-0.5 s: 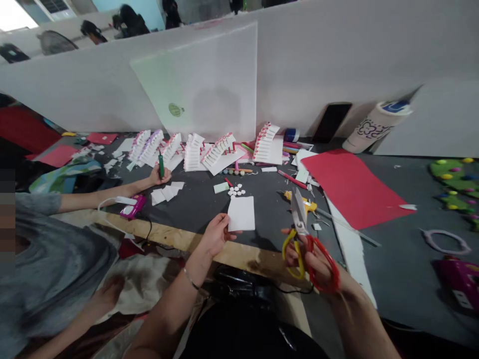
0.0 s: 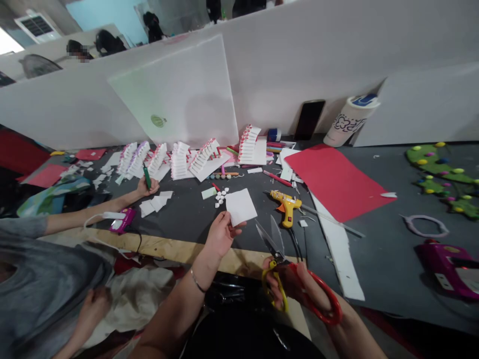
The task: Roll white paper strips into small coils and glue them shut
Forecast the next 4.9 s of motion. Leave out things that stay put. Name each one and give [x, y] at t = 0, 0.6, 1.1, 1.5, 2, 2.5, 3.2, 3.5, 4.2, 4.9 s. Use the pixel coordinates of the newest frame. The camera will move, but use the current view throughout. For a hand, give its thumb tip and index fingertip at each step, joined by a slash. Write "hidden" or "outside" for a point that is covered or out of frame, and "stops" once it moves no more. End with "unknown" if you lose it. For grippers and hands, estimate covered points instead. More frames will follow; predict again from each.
scissors with red and yellow handles: [284, 249] [283, 263] [281, 263] [280, 262] [280, 267] [278, 262] [276, 258] [273, 254] [263, 257] [269, 279]
white paper: [241, 206] [238, 204] [237, 205] [237, 205] [237, 206] [235, 205] [241, 207] [244, 209] [237, 212] [242, 223]
left hand: [233, 211]/[230, 215] [231, 209]/[228, 214] [230, 211]/[226, 215] [228, 210]/[226, 215] [228, 210]/[225, 215] [227, 209]/[224, 215] [232, 213]/[229, 217] [236, 218]/[234, 221] [243, 227]/[246, 213] [249, 248]/[257, 230]

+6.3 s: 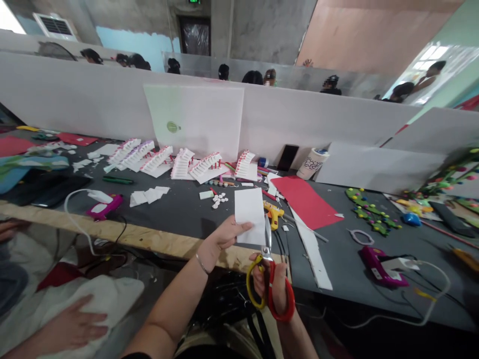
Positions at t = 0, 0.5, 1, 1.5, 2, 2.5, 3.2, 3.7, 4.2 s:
scissors with red and yellow handles: [268, 260] [268, 270] [278, 295] [263, 279] [266, 271] [265, 271] [265, 270] [273, 257] [256, 235]
white paper: [250, 215] [249, 225] [253, 237] [241, 237] [247, 244] [245, 245] [244, 247] [237, 247] [225, 222]
left hand: [255, 227]/[257, 221] [252, 229]/[253, 224] [258, 245]/[259, 236] [246, 243]/[248, 236] [252, 251]/[253, 245] [249, 252]/[251, 245] [247, 255]/[248, 249] [240, 252]/[241, 246] [227, 223]/[227, 218]
right hand: [279, 261]/[252, 262] [280, 273]/[252, 269] [290, 298]/[262, 302] [271, 287]/[252, 269] [278, 279]/[262, 245] [273, 276]/[267, 246] [273, 271]/[266, 244] [278, 254]/[272, 236] [244, 238]/[253, 227]

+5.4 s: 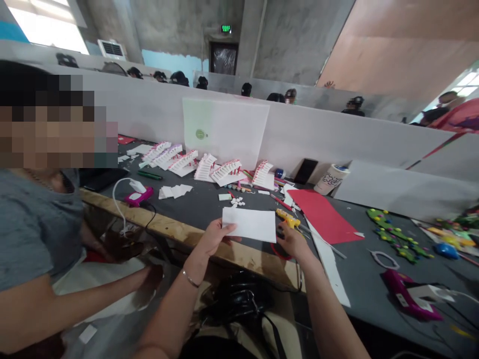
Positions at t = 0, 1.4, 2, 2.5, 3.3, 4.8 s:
white paper: [250, 224] [270, 255] [265, 250] [259, 264] [261, 263] [268, 257]
left hand: [238, 226]/[238, 223] [244, 238]/[240, 242] [234, 241]/[236, 244] [274, 248]/[270, 264] [274, 250]/[269, 265] [254, 258]/[250, 263]

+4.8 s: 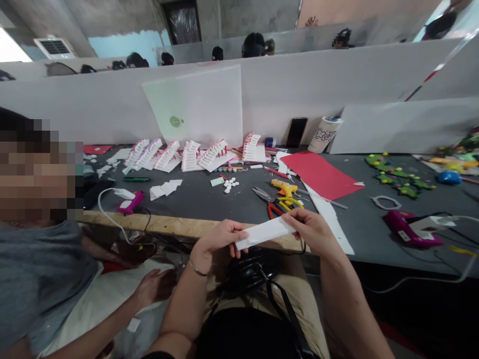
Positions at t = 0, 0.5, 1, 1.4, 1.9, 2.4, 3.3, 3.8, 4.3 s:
scissors with red and yellow handles: [274, 203] [274, 203] [274, 203] [274, 203] [274, 203] [272, 204] [283, 218] [279, 233] [274, 250]
white paper: [265, 232] [261, 217] [254, 205] [250, 207] [258, 224] [243, 215] [224, 200] [232, 199] [240, 205]
left hand: [251, 237]/[250, 241] [239, 209]/[236, 212] [237, 199]/[239, 203] [252, 205]/[252, 208] [261, 225]/[257, 230] [247, 214]/[246, 215] [224, 201]/[222, 203] [233, 198]/[231, 201] [242, 205]/[240, 210]
right hand: [283, 215]/[285, 222] [284, 213]/[285, 219] [273, 215]/[276, 220] [267, 222]/[269, 222] [260, 214]/[264, 221] [273, 206]/[272, 207] [281, 228]/[271, 217] unknown

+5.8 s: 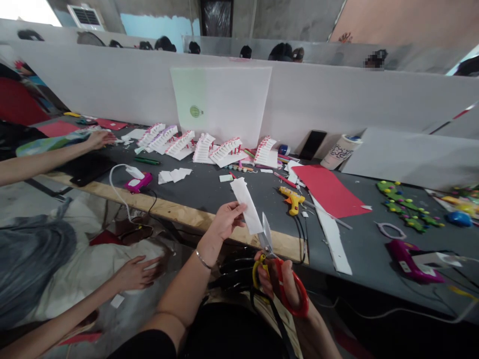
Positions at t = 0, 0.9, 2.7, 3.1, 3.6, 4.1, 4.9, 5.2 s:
scissors with red and yellow handles: [272, 258] [270, 255] hidden [273, 249] [273, 249] [277, 247] [282, 244] [294, 222]
white paper: [247, 205] [252, 212] [258, 218] [258, 218] [257, 219] [264, 227] [263, 231] [254, 212]
left hand: [249, 206]/[248, 209] [256, 212]/[254, 216] [263, 219]/[260, 222] [263, 219]/[260, 222] [262, 220]/[261, 223] [269, 228]/[267, 232] [269, 234]/[264, 235] [258, 211]/[254, 216]

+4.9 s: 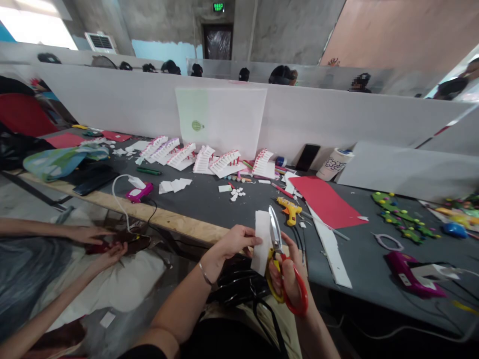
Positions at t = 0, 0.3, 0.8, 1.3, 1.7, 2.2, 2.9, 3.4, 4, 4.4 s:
scissors with red and yellow handles: [279, 254] [291, 233] [274, 208] [278, 208] [283, 210] stops
white paper: [261, 241] [253, 223] [253, 203] [255, 206] [255, 204] [239, 198] [233, 203] stops
left hand: [267, 244]/[263, 246] [257, 222]/[253, 226] [250, 201]/[248, 205] [252, 203]/[251, 205] [250, 202]/[252, 205] [237, 196]/[239, 199] [252, 209]/[256, 202] [255, 209]/[257, 213] [257, 211]/[257, 215] [252, 207]/[252, 216]
right hand: [281, 254]/[279, 235] [281, 234]/[289, 217] [272, 214]/[275, 204] [274, 214]/[278, 207] [254, 217]/[257, 208] [263, 209]/[263, 206] [272, 212]/[265, 212] [269, 215]/[262, 213] [266, 217]/[260, 215] [279, 210]/[271, 216]

